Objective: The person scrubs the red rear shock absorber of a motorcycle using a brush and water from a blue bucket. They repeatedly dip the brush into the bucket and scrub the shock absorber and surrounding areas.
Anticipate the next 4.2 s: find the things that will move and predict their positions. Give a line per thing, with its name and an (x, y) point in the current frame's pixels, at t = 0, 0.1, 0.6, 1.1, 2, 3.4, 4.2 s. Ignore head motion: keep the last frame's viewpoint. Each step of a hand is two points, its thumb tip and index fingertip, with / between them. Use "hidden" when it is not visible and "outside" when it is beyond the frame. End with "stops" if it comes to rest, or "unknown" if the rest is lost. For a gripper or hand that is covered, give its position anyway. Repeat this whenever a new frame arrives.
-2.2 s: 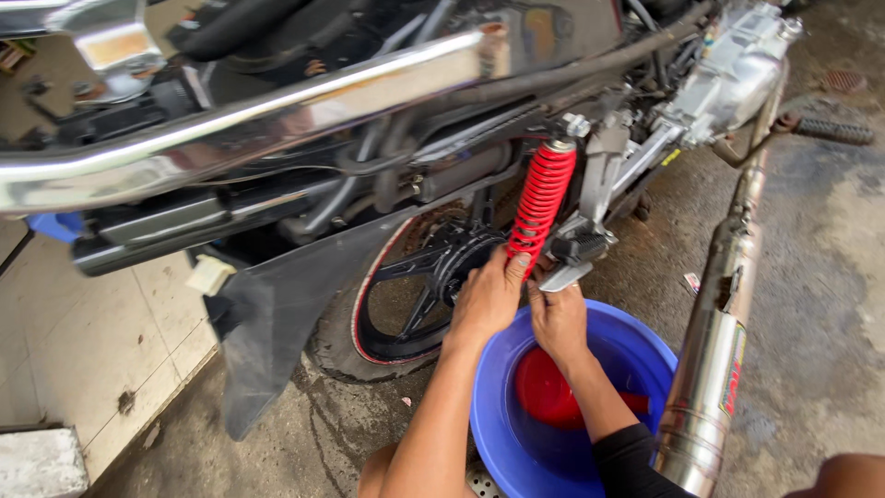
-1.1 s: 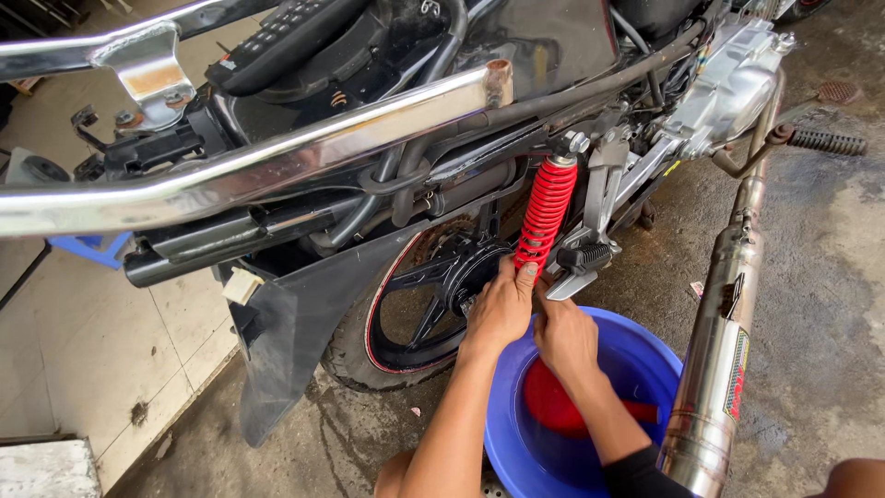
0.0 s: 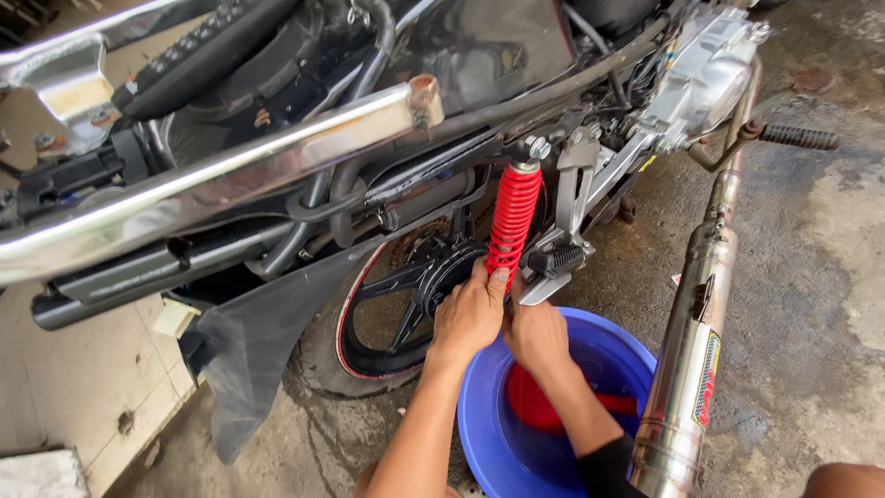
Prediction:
right hand: (504, 316)/(509, 289) (504, 312)/(506, 282) (519, 324)/(513, 290) (509, 303)/(510, 278) (505, 323)/(506, 286) (507, 306)/(510, 271) (511, 312)/(506, 278)

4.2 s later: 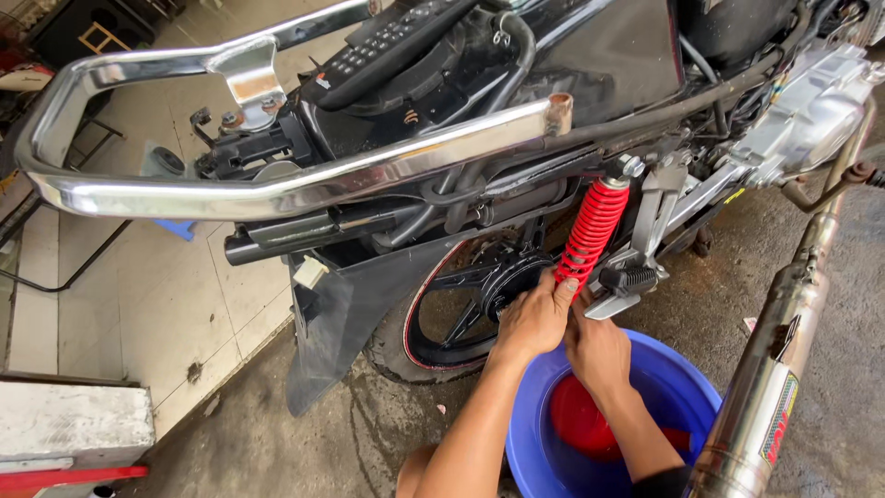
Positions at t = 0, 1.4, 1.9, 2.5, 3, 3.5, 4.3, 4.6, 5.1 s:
right hand: (568, 327)/(568, 293) (565, 331)/(573, 288) (576, 345)/(574, 300) (558, 324)/(560, 293) (564, 340)/(569, 311) (560, 329)/(573, 292) (553, 330)/(567, 289) (559, 322)/(574, 281) (566, 335)/(572, 292)

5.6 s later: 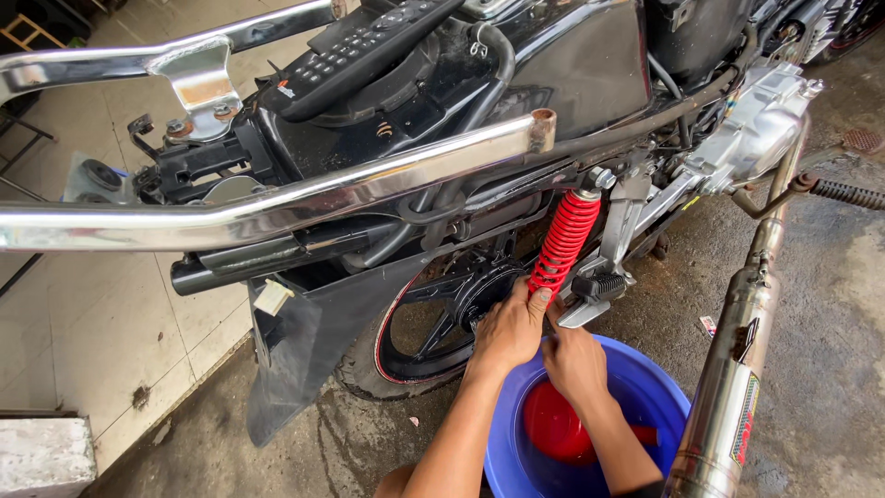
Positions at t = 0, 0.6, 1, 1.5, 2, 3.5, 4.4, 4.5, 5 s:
right hand: (547, 340)/(542, 315) (549, 354)/(546, 316) (545, 354)/(543, 315) (541, 337)/(538, 301) (532, 334)/(530, 296) (533, 334)/(540, 301) (541, 340)/(538, 308) (551, 347)/(546, 311) (546, 338)/(538, 297)

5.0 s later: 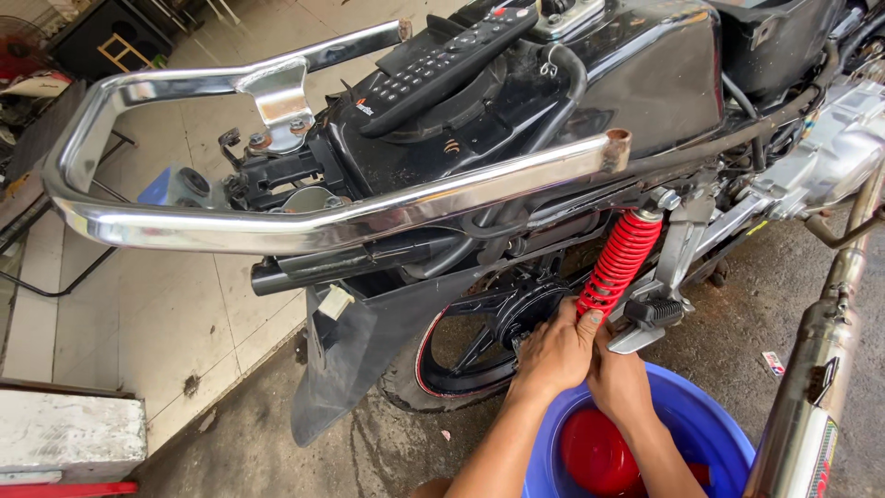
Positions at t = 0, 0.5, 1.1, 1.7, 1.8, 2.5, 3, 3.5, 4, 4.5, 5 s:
blue plastic basin: (639, 462) (639, 462) (639, 462) (639, 462) (639, 462) (639, 462) (661, 481) (694, 448) (685, 426) (725, 420) (732, 427)
left hand: (595, 308)/(581, 308) (589, 309)/(576, 306) (587, 310)/(577, 306) (591, 316)/(576, 322) (591, 315)/(577, 325) (591, 314)/(589, 298) (590, 312)/(577, 318) (596, 337)/(571, 309) (578, 349)/(573, 313) stops
right hand: (587, 362)/(580, 319) (607, 387)/(596, 363) (624, 420)/(629, 411) (593, 375)/(611, 341) (579, 369)/(616, 340) (591, 370)/(602, 349) (649, 370)/(670, 371) (757, 398)/(784, 412) (824, 438)/(829, 449) (836, 386)/(845, 390) (672, 407)/(679, 414)

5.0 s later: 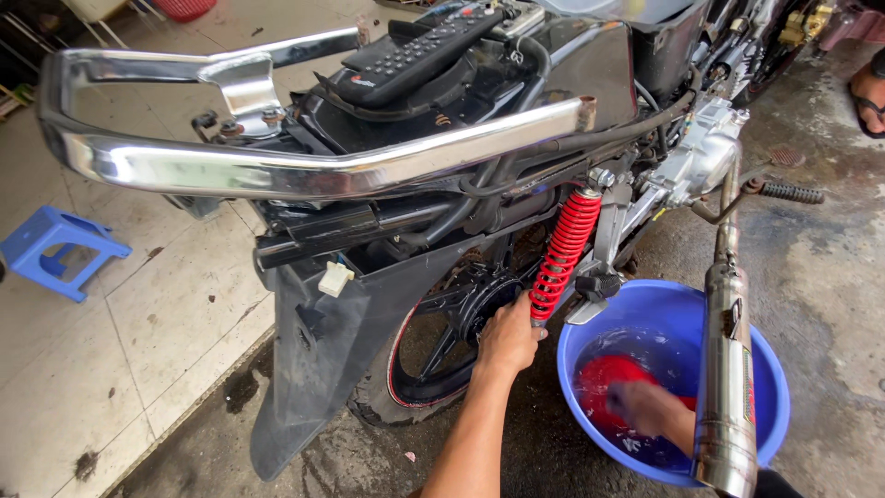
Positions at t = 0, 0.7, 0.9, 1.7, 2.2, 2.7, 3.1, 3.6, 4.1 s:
small dark scrubbing brush: hidden (609, 346) (579, 330) (530, 341) (546, 343) hidden hidden hidden hidden
left hand: (543, 334)/(537, 304) (541, 338)/(536, 307) (541, 339)/(536, 309) (539, 306)/(540, 296) stops
right hand: (621, 383)/(626, 389) (593, 352)/(585, 342) (575, 332)/(586, 326) (547, 335)/(547, 317) (557, 342)/(551, 320) (529, 362)/(547, 336) (528, 357)/(550, 330) (543, 332)/(561, 304) (547, 347)/(551, 323)

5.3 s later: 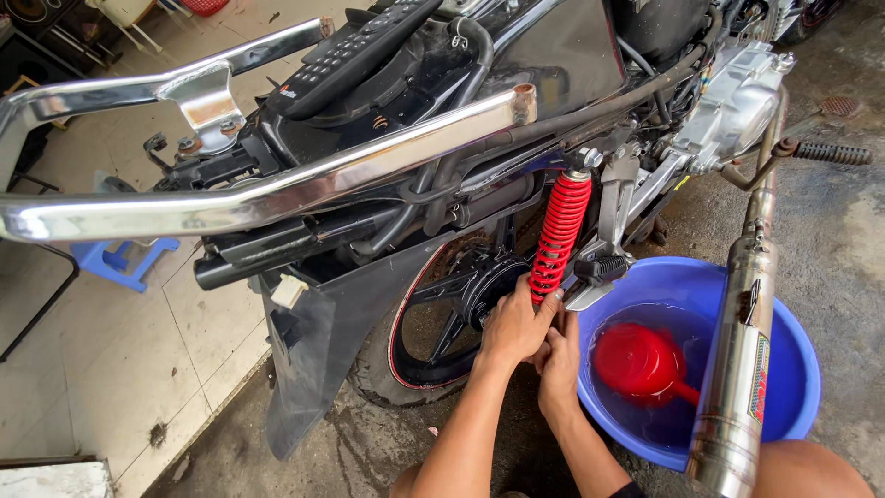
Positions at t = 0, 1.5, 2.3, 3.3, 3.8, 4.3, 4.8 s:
right hand: (547, 329)/(555, 303) (576, 301)/(579, 299) (567, 295)/(576, 300) (568, 294)/(580, 297) (568, 293)/(586, 296) (559, 303)/(576, 299) (576, 290)/(595, 291)

